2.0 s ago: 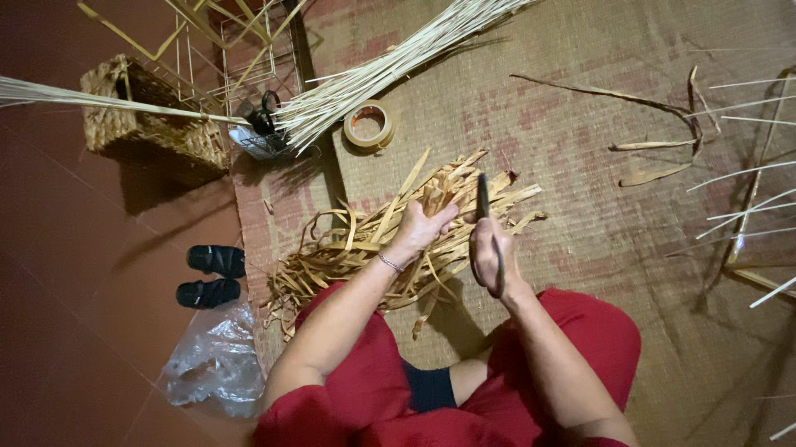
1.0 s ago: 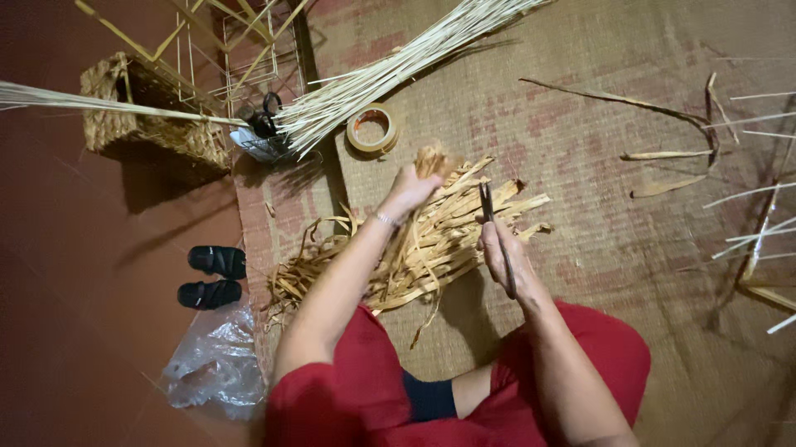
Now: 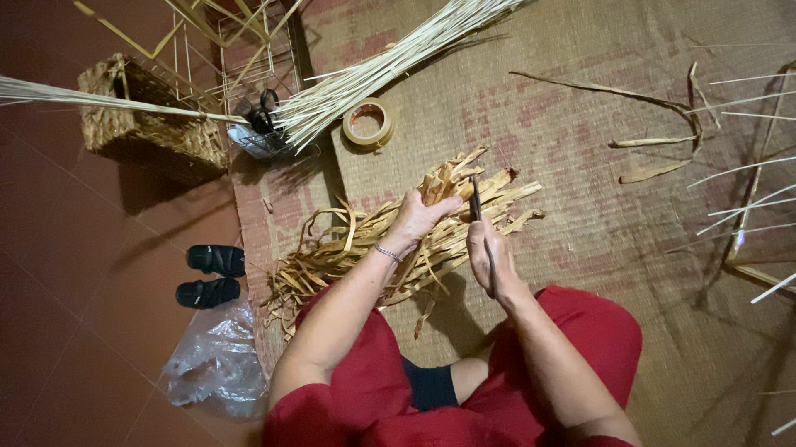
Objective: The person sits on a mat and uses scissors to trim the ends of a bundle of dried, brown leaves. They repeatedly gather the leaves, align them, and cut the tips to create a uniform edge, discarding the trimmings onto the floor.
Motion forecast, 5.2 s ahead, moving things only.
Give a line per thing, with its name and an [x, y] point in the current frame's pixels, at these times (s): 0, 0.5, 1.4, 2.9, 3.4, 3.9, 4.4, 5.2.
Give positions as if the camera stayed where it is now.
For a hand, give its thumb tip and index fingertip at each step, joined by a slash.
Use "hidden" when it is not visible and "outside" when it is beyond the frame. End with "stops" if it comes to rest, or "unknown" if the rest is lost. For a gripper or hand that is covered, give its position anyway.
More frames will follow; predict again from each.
large black scissors: [479, 226] [524, 209] [524, 207] [485, 216] [415, 187] [467, 187] [470, 236] [546, 207]
small bundle of dried brown leaves: [437, 191] [397, 172] [462, 205] [374, 209] [338, 223] [412, 215] [417, 204] [411, 202]
left hand: [458, 202]/[455, 196] [416, 165]/[413, 164] [474, 217]/[469, 204] [400, 190]/[398, 194] [361, 212]/[363, 207] [432, 216]/[426, 219] [442, 203]/[438, 206] [436, 199]/[431, 206]
right hand: [478, 223]/[468, 220] [515, 195]/[504, 201] [517, 197]/[512, 215] [467, 213]/[473, 221] [410, 203]/[423, 195] [442, 198]/[449, 181] [468, 229]/[459, 242] [561, 185]/[527, 192]

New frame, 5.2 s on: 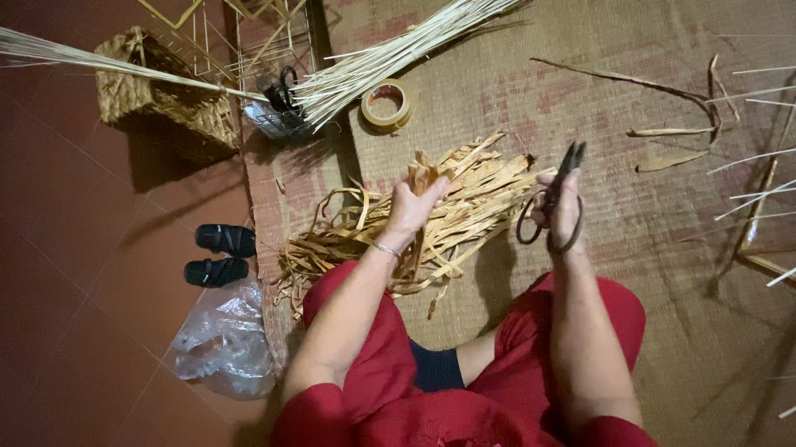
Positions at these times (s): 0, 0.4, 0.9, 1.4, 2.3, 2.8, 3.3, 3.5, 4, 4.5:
large black scissors: [556, 192] [524, 197] [516, 191] [494, 204] [536, 182] [467, 194] [489, 183] [496, 180] [480, 219] [478, 217]
small bundle of dried brown leaves: [422, 184] [448, 161] [443, 156] [440, 169] [425, 182] [411, 185] [432, 194] [437, 190] [421, 180] [426, 181]
left hand: [447, 182]/[441, 189] [456, 170]/[448, 170] [457, 167]/[446, 167] [466, 176]/[457, 177] [446, 190]/[449, 186] [435, 191]/[428, 188] [447, 202]/[442, 197] [457, 200]/[448, 191] [448, 184]/[441, 183] [451, 186]/[444, 187]
right hand: [572, 171]/[538, 178] [514, 192]/[521, 194] [511, 186]/[508, 207] [489, 204]/[483, 193] [530, 170]/[518, 178] [454, 204]/[476, 197] [465, 192]/[477, 180] [473, 186]/[482, 176] [473, 212]/[463, 208] [472, 213]/[469, 217]

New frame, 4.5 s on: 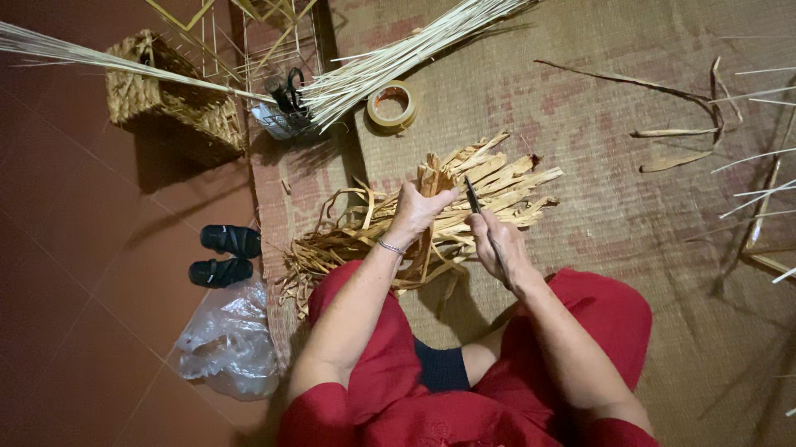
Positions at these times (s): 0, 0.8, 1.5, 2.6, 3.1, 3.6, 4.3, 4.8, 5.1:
large black scissors: [481, 221] [503, 201] [488, 231] [519, 214] [563, 204] [551, 197] [495, 224] [492, 222] [487, 219]
small bundle of dried brown leaves: [430, 185] [435, 190] [419, 180] [469, 211] [452, 193] [468, 198] [435, 182] stops
left hand: [455, 190]/[448, 191] [460, 199]/[452, 198] [442, 180]/[437, 178] [477, 224]/[475, 219] [470, 205]/[466, 201] [488, 209]/[481, 200] [465, 187]/[460, 183] stops
right hand: [476, 217]/[472, 220] [509, 195]/[488, 210] [489, 239]/[494, 228] [501, 216]/[501, 216] [543, 210]/[560, 207] [527, 207]/[537, 195] [499, 216]/[477, 214] [486, 223]/[483, 215] [483, 219]/[482, 219]

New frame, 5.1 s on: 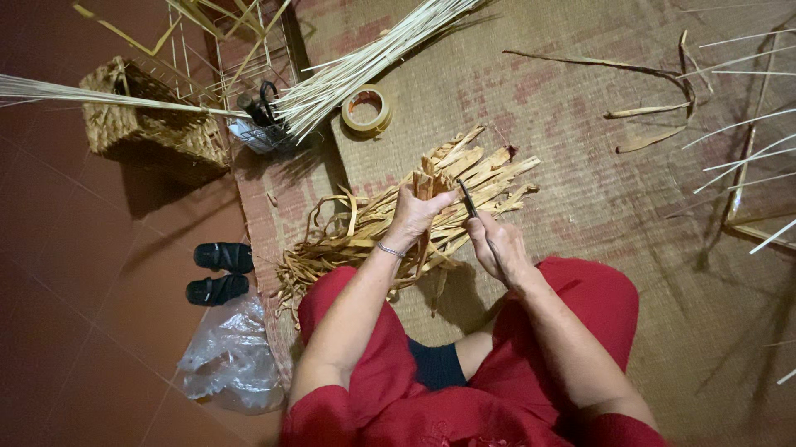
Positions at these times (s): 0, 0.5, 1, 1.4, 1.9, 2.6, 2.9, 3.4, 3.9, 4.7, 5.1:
large black scissors: [476, 220] [478, 223] [479, 222] [498, 207] [549, 194] [497, 202] [511, 200] [497, 219] [482, 222] [549, 193] [546, 183]
small bundle of dried brown leaves: [427, 189] [429, 189] [429, 189] [433, 190] [442, 201] [442, 201] [461, 207] [431, 192] [427, 191] [436, 196] [439, 196]
left hand: [454, 193]/[448, 189] [455, 193]/[450, 191] [456, 195]/[450, 190] [459, 196]/[453, 189] [465, 212]/[460, 199] [465, 210]/[460, 204] [476, 221]/[470, 217] [454, 199]/[450, 196] [454, 198]/[449, 193] [459, 207]/[453, 201] [464, 208]/[458, 206]
right hand: [471, 220]/[472, 220] [474, 223]/[471, 215] [477, 220]/[472, 218] [501, 201]/[494, 185] [534, 196]/[538, 202] [504, 206]/[503, 195] [509, 195]/[500, 198] [498, 215]/[482, 213] [475, 225]/[472, 219] [531, 205]/[546, 201] [528, 190]/[544, 184]

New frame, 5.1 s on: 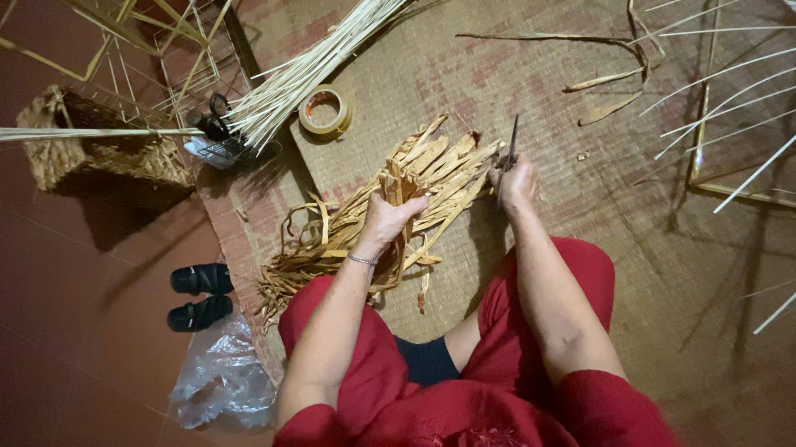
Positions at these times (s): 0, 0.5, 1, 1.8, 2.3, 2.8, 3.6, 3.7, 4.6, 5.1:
large black scissors: [509, 161] [499, 160] [496, 167] [451, 198] [441, 214] [436, 214] [503, 172] [495, 170] [438, 181] [442, 181]
small bundle of dried brown leaves: [399, 190] [401, 192] [394, 188] [395, 194] [379, 187] [378, 187] [381, 194] [378, 190] stops
left hand: [425, 199]/[419, 197] [424, 200]/[419, 195] [416, 196]/[412, 195] [420, 196]/[418, 181] [407, 189]/[403, 187] [406, 191]/[404, 187] [411, 198]/[405, 189] [406, 194]/[403, 191] [397, 193]/[392, 198] [397, 196]/[396, 196]
right hand: [492, 171]/[507, 163] [480, 171]/[498, 166] [489, 174]/[505, 168] [421, 205]/[436, 194] [433, 210]/[422, 203] [431, 215]/[427, 210] [484, 173]/[494, 170] [481, 174]/[486, 171] [438, 187]/[437, 177] [425, 192]/[428, 185]

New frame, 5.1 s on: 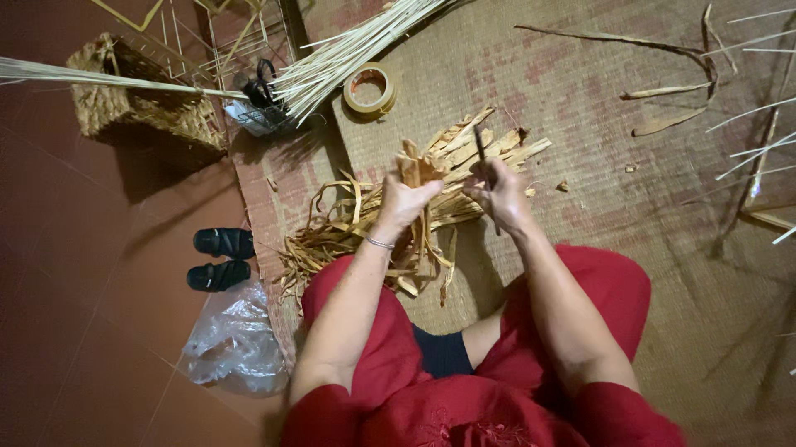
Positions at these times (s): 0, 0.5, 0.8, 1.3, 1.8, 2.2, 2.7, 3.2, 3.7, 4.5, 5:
large black scissors: [485, 173] [510, 171] [472, 199] [475, 195] [529, 151] [525, 149] [514, 160] [487, 195] [484, 195] [482, 194] [506, 186]
small bundle of dried brown leaves: [417, 175] [427, 174] [414, 166] [423, 170] [420, 170] [430, 175] [447, 183] [421, 164] [419, 162] [418, 162] [425, 166]
left hand: [440, 182]/[438, 182] [452, 178]/[447, 176] [443, 168]/[438, 167] [450, 175]/[443, 174] [443, 178]/[444, 177] [454, 184]/[451, 176] [474, 189]/[468, 181] [450, 165]/[444, 164] [449, 168]/[440, 168] [448, 171]/[440, 168] [453, 178]/[446, 165]
right hand: [467, 182]/[470, 175] [490, 169]/[489, 161] [464, 192]/[453, 186] [476, 188]/[466, 197] [523, 164]/[533, 156] [504, 156]/[518, 143] [487, 170]/[496, 154] [482, 194]/[477, 182] [478, 198]/[480, 195] [483, 191]/[475, 196] [493, 185]/[504, 184]

